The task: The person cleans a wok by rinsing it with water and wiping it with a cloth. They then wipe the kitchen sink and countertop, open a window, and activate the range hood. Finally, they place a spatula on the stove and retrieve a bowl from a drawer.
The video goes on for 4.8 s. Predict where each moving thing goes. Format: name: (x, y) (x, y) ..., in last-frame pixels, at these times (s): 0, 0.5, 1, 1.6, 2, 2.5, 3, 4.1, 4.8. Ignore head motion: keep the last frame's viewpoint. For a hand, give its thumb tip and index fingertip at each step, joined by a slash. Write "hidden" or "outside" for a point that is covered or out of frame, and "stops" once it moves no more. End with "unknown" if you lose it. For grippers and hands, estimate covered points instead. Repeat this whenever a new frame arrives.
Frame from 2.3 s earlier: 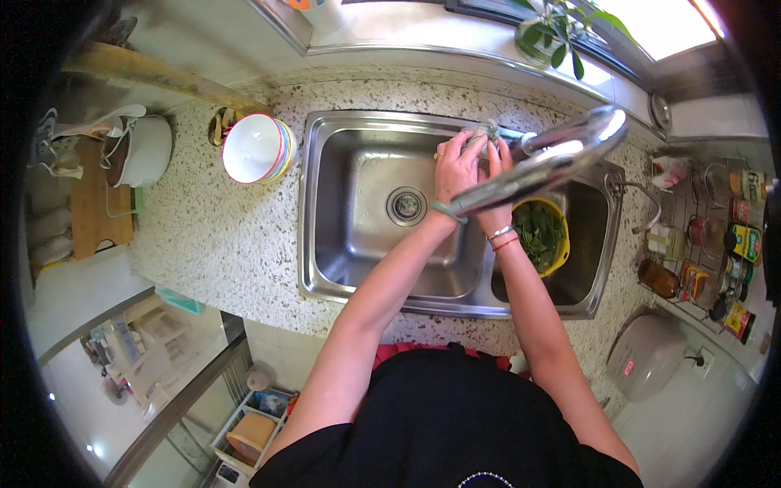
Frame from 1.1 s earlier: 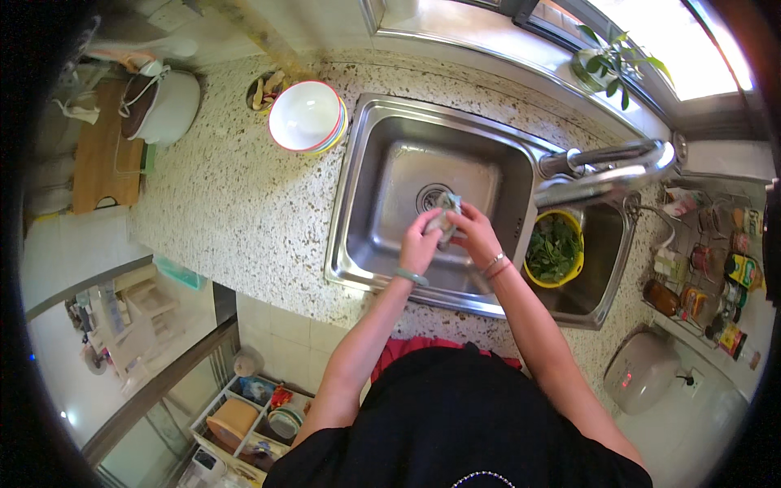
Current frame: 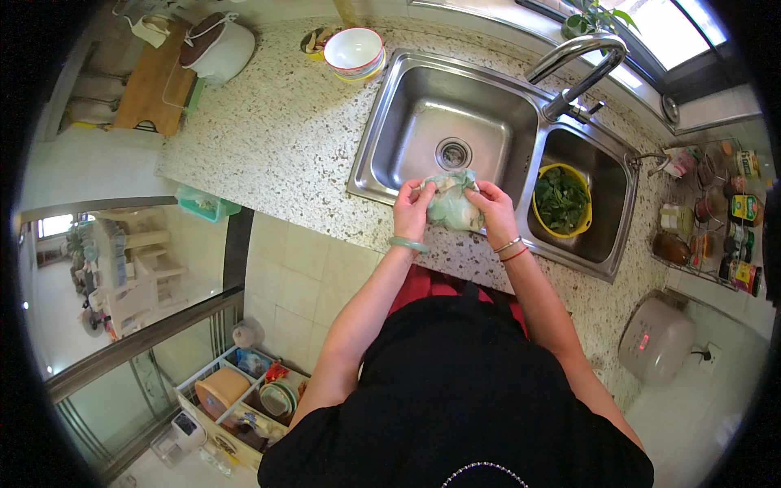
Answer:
white and green dishcloth: (451, 200) (447, 198) (452, 179) (452, 195) (437, 201) (425, 219) (423, 219) (456, 228) (456, 209)
left hand: (432, 183)/(429, 182) (412, 177)/(417, 173) (446, 186)/(449, 177) (403, 169)/(409, 162) (373, 192)/(379, 185) (372, 211)/(368, 195) (427, 238)/(420, 206) (444, 205)/(455, 204) (434, 206)/(440, 202)
right hand: (469, 191)/(467, 186) (484, 191)/(479, 190) (460, 195)/(460, 192) (498, 183)/(497, 182) (498, 204)/(494, 203) (475, 211)/(479, 203) (436, 252)/(433, 219) (477, 209)/(463, 211) (494, 205)/(488, 208)

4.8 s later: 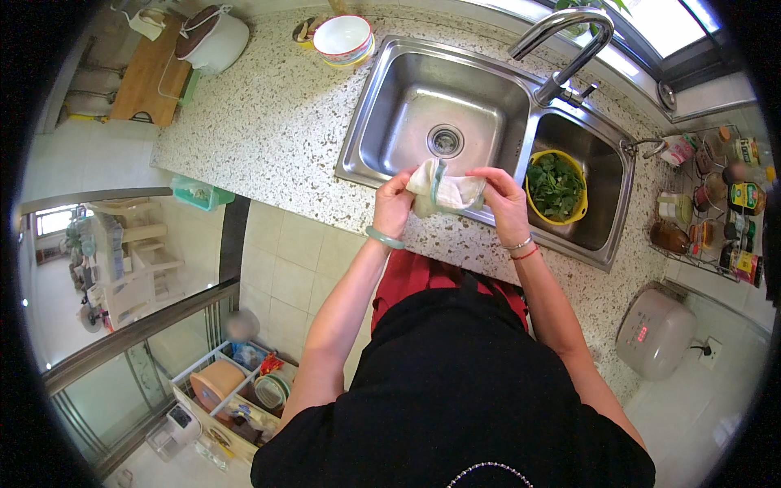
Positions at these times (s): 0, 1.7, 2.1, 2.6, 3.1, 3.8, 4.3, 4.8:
white and green dishcloth: (443, 190) (443, 208) (427, 202) (402, 202) (392, 181) (372, 187) (380, 189) (347, 180)
left hand: (420, 188)/(426, 183) (431, 201)/(445, 198) (412, 177)/(421, 171) (388, 201)/(382, 181) (394, 199)/(392, 173) (363, 176)/(352, 156) (376, 187)/(367, 178) (338, 175)/(333, 151)
right hand: (482, 186)/(475, 189) (465, 159)/(473, 138) (450, 192)/(444, 186) (423, 215)/(418, 191) (401, 217)/(393, 183) (397, 175)/(398, 174) (388, 189)/(397, 172) (371, 198)/(364, 171)

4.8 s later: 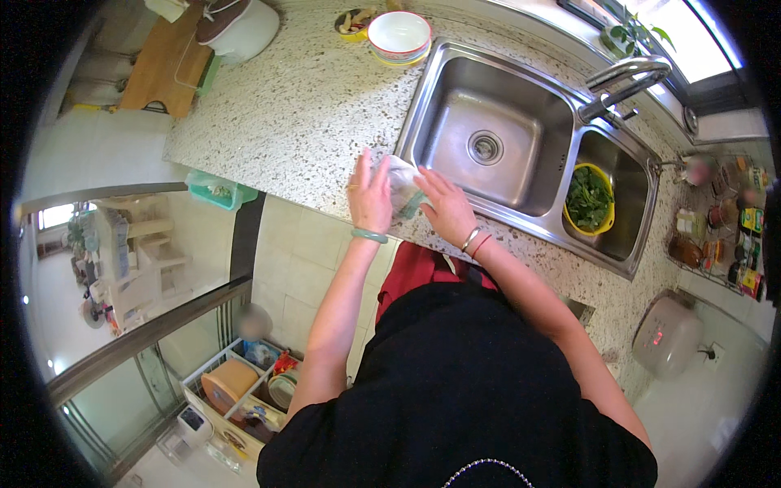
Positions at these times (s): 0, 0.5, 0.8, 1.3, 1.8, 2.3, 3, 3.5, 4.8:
white and green dishcloth: (400, 187) (396, 187) (389, 191) (328, 169) (289, 153) (305, 125) (389, 186) (483, 219) (541, 231)
left hand: (390, 180)/(386, 156) (404, 213)/(394, 187) (398, 220)/(384, 194) (340, 192)/(325, 169) (299, 176)/(284, 156) (322, 151)/(303, 125) (402, 222)/(388, 190) (483, 266)/(482, 223) (523, 234)/(545, 218)
right hand: (425, 206)/(419, 178) (418, 227)/(401, 207) (410, 232)/(395, 210) (346, 206)/(333, 182) (304, 195)/(288, 162) (324, 167)/(311, 133) (407, 239)/(399, 204) (487, 270)/(487, 241) (556, 235)/(557, 231)

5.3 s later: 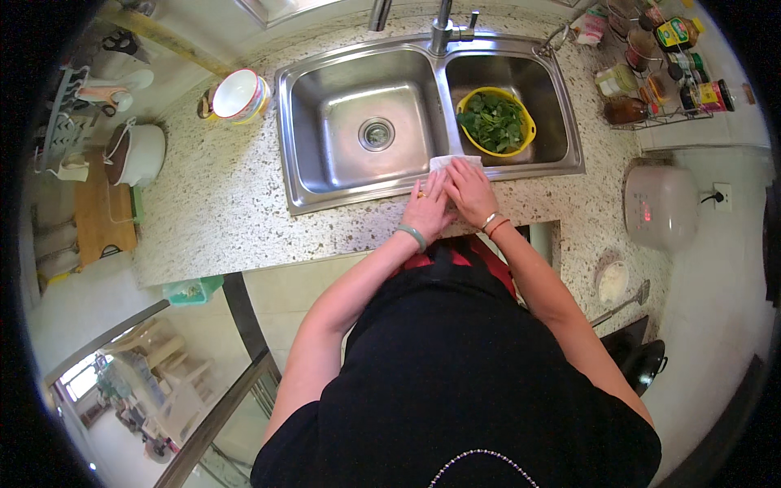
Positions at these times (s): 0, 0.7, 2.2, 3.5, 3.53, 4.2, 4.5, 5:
white and green dishcloth: (449, 170) (445, 189) (459, 187) (457, 189) (457, 189) (404, 134) (387, 111) (387, 81)
left hand: (452, 214)/(447, 176) (437, 177)/(438, 163) (451, 188)/(442, 162) (451, 175)/(444, 164) (450, 176)/(444, 165) (399, 124)/(395, 123) (374, 100)/(377, 102) (369, 72)/(370, 71)
right hand: (446, 187)/(449, 165) (447, 142)/(435, 143) (451, 111)/(447, 111) (461, 51)/(452, 54) (459, 52)/(449, 55) (462, 41)/(450, 47) (468, 11)/(472, 16) (469, 16)/(469, 25)

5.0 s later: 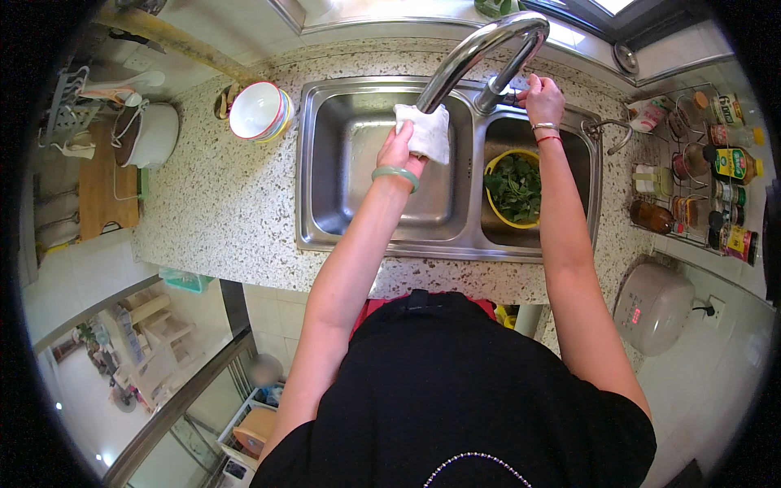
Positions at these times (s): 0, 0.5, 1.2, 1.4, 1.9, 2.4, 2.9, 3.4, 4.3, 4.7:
white and green dishcloth: (425, 132) (430, 132) (414, 161) (408, 148) (401, 143) (411, 147) (420, 167) (414, 160) (422, 146) (419, 161)
left hand: (407, 119)/(409, 113) (408, 119)/(411, 112) (408, 133)/(425, 153) (422, 141)/(426, 153) (424, 161)/(417, 176) (433, 171)/(420, 172) (430, 166)/(437, 172) (407, 142)/(422, 145) (414, 127)/(423, 129) (421, 149)/(431, 156)
right hand: (532, 75)/(527, 83) (538, 85)/(541, 88) (405, 115)/(398, 129) (416, 122)/(391, 130) (385, 135)/(379, 128) (397, 125)/(398, 140) (424, 125)/(411, 140) (449, 115)/(436, 124) (533, 87)/(539, 82) (421, 138)/(407, 130)

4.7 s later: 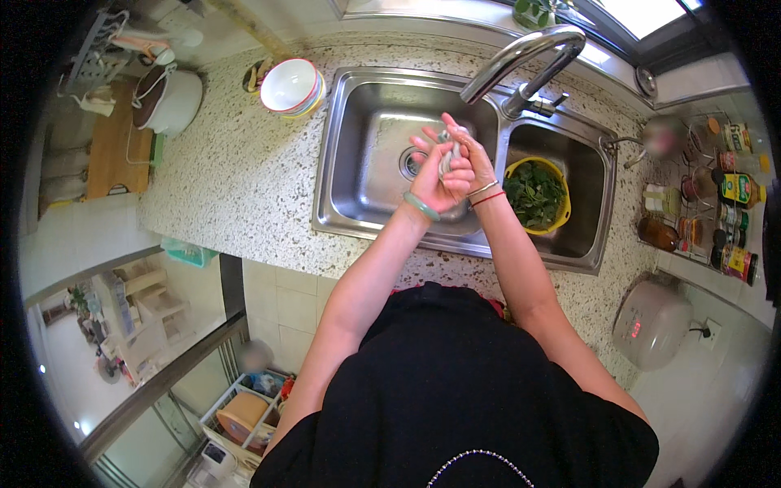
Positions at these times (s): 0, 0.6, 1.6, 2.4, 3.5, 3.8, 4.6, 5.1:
white and green dishcloth: (447, 154) (423, 168) (404, 169) (419, 183) (427, 196) (445, 185) (422, 190) (435, 201)
left hand: (451, 142)/(460, 149) (443, 178)/(432, 191) (387, 161)/(402, 169) (397, 175)/(396, 178) (408, 176)/(441, 171) (397, 173)/(400, 166) (411, 183)/(423, 181) (398, 177)/(398, 175)
right hand: (452, 132)/(437, 123) (407, 122)/(403, 136) (422, 161)/(420, 148) (442, 160)/(446, 161) (455, 169)/(458, 166) (463, 168)/(462, 167) (431, 191)/(434, 187) (483, 167)/(479, 169)

